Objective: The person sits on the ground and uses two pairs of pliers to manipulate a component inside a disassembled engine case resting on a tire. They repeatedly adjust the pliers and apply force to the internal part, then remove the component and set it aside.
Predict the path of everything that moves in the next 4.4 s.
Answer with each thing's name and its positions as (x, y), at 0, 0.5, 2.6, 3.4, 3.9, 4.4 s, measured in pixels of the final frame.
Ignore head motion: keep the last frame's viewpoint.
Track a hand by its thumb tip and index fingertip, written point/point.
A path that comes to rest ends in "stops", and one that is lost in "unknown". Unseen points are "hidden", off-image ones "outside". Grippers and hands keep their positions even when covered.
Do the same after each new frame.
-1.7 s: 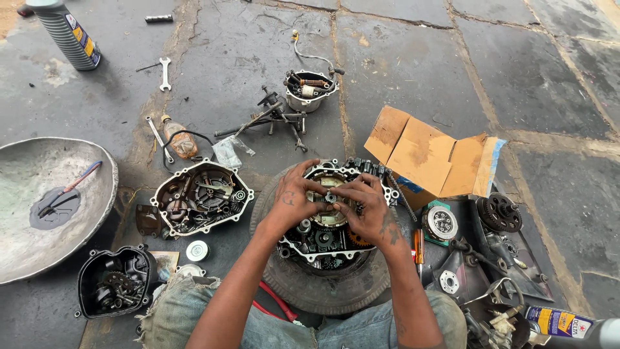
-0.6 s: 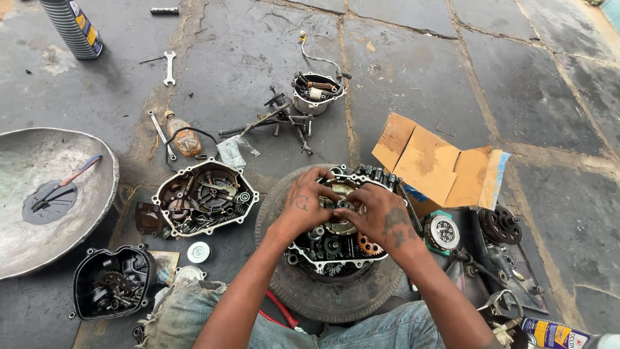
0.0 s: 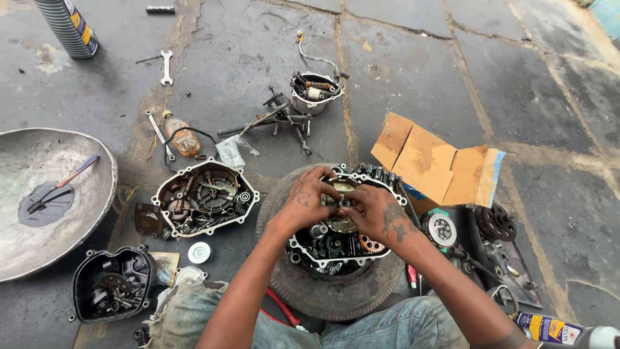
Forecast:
red and blue water pump pliers: hidden hidden outside outside outside (380, 324)
left hand: (336, 211)/(338, 200) (330, 213)/(356, 177) (360, 313)/(358, 297) outside outside outside/(354, 344)

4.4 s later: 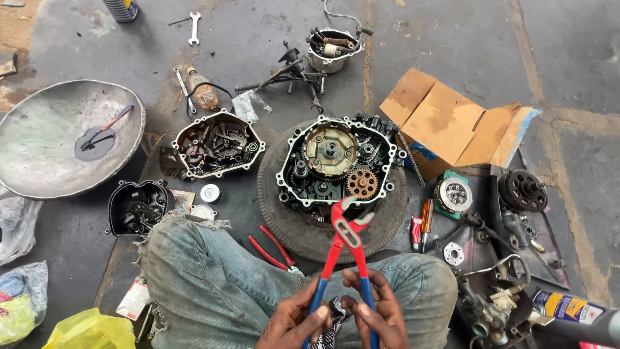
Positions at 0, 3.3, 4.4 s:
red-handled pliers: (276, 254) (326, 246) (328, 170)
red and blue water pump pliers: (347, 250) (341, 301) (341, 301)
left hand: (329, 310)/(327, 270) (325, 276)/(328, 261) (309, 197)/(353, 181)
right hand: (359, 304)/(360, 270) (414, 305)/(419, 277) (363, 198)/(370, 182)

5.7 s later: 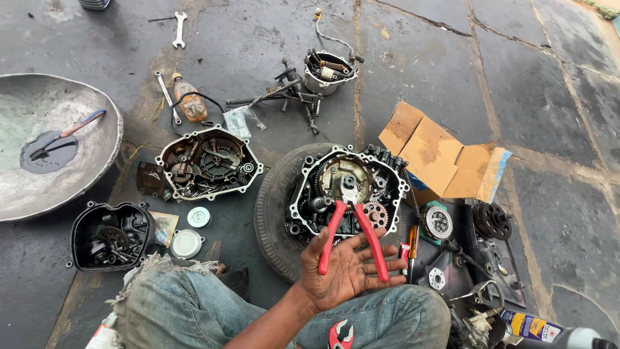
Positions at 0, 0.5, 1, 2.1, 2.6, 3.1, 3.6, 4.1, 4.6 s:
red-handled pliers: (350, 218) (352, 215) (359, 218) (366, 219) (364, 220) stops
red and blue water pump pliers: (341, 336) (389, 309) (452, 273) (429, 204) (428, 198) (432, 187) stops
left hand: (323, 231)/(384, 230) (342, 244)/(383, 231) (351, 244)/(391, 235) (360, 243)/(396, 239) (357, 243)/(396, 239) (355, 245)/(394, 240) (352, 247)/(396, 241) stops

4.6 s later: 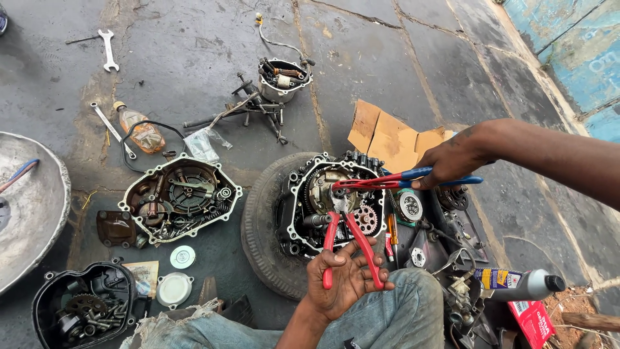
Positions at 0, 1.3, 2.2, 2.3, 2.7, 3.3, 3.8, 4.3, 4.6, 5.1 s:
red and blue water pump pliers: (395, 180) (377, 154) (367, 148) (366, 146) (353, 145) (337, 159) (323, 173) (329, 177) (314, 158) (308, 182)
right hand: (416, 188)/(421, 176) (414, 130)/(396, 140) (401, 123)/(393, 131) (399, 123)/(403, 127) (371, 117)/(378, 107) (338, 113)/(332, 99) (314, 144)/(316, 125) (325, 136)/(322, 128) (322, 147)/(313, 132) (307, 156)/(288, 176)

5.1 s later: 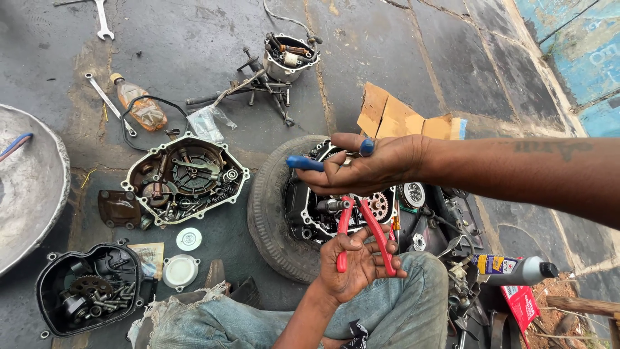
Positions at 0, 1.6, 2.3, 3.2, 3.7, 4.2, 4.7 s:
red and blue water pump pliers: (334, 163) (361, 327) stops
left hand: (353, 242)/(391, 228) (355, 228)/(390, 216) (352, 222)/(387, 212) (354, 227)/(384, 217) (354, 226)/(382, 217) (355, 225)/(383, 220) (354, 223)/(383, 222)
right hand: (330, 136)/(309, 156) (438, 316)/(429, 290) (394, 242)/(384, 221) (362, 172)/(351, 159) (356, 181)/(358, 169) (356, 178)/(348, 164) (356, 176)/(348, 163)

